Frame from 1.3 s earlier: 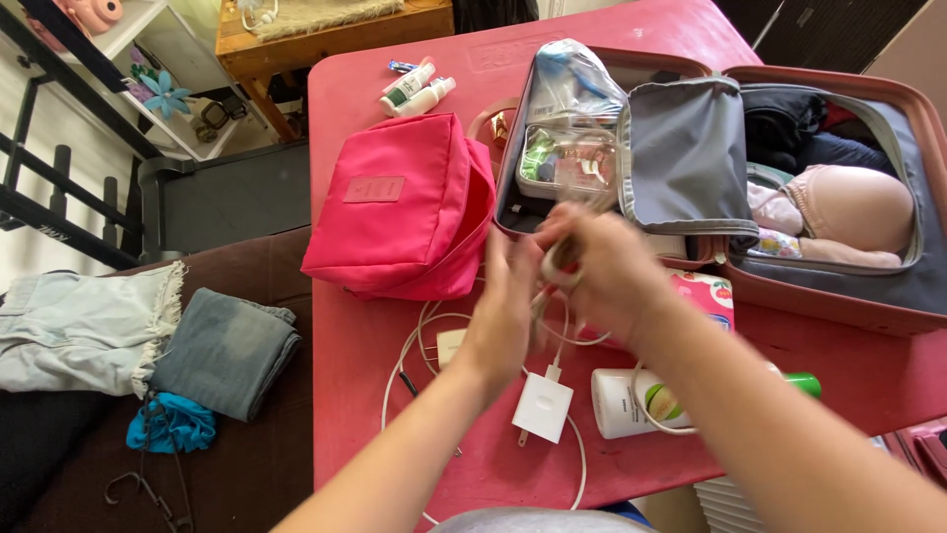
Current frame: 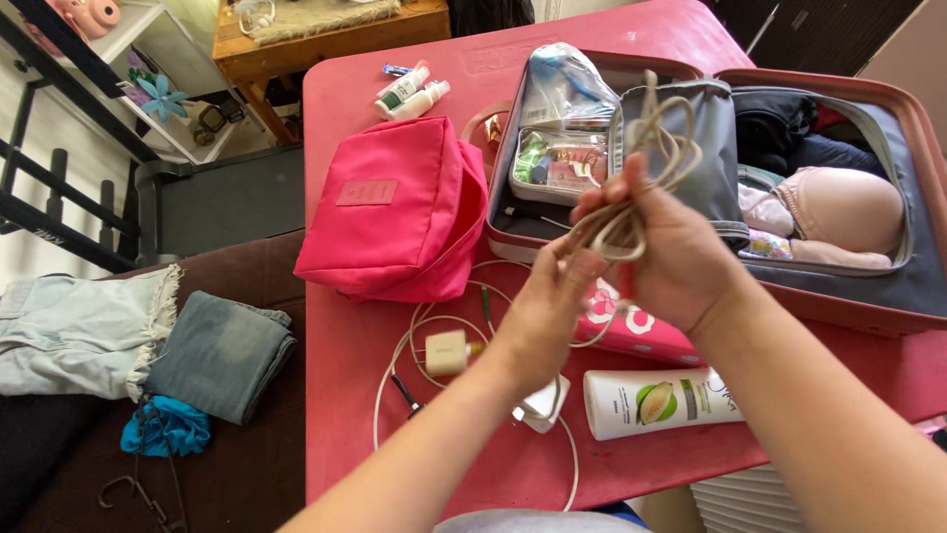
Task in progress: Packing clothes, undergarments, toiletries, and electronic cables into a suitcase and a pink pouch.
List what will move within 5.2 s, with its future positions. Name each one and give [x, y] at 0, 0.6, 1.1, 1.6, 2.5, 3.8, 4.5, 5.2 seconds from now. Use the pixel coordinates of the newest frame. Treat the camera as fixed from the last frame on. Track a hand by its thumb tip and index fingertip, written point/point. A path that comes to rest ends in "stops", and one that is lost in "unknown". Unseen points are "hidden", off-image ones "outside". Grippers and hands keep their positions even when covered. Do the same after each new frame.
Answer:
beige charging cable bundle with cream plug: [629, 207] [741, 178] [800, 150] [711, 203] [603, 238] [626, 217] [569, 250] [520, 269]
left hand: [578, 254]/[585, 249] [446, 170]/[471, 163] [529, 254]/[518, 182] [582, 216]/[574, 242] [592, 169]/[609, 141] [556, 202]/[564, 218] [517, 174]/[524, 179] [562, 247]/[573, 278]
right hand: [636, 166]/[616, 210] [810, 130]/[783, 145] [860, 81]/[836, 120] [684, 173]/[685, 206] [564, 254]/[589, 278] [608, 232]/[602, 265] [543, 268]/[559, 308] [515, 306]/[508, 316]

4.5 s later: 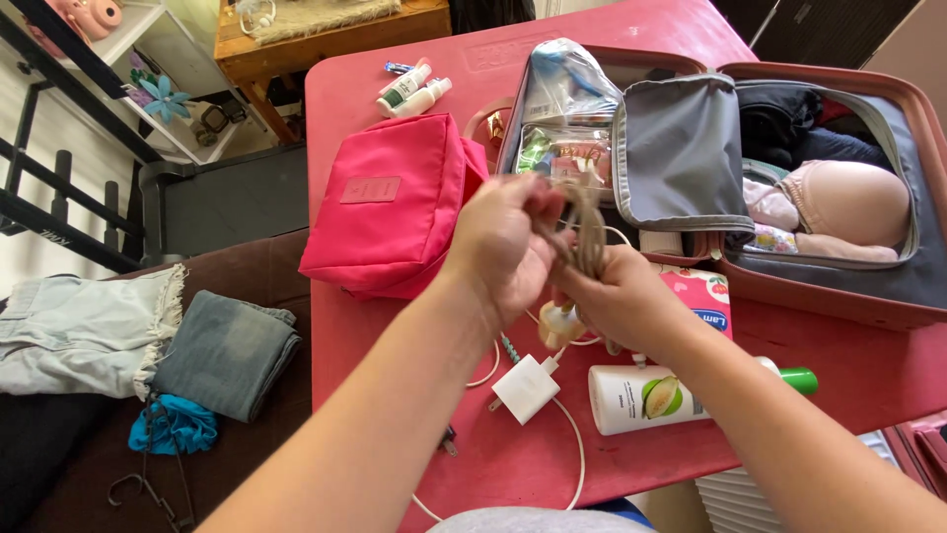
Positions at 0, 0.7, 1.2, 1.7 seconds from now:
beige charging cable bundle with cream plug: [577, 244] [528, 264] [427, 225] [340, 174]
left hand: [526, 170]/[532, 174] [571, 242]/[581, 272] [418, 167]/[438, 197] [306, 99]/[335, 141]
right hand: [552, 263]/[567, 303] [523, 300]/[517, 310] [487, 243]/[473, 243] [673, 273]/[650, 221]

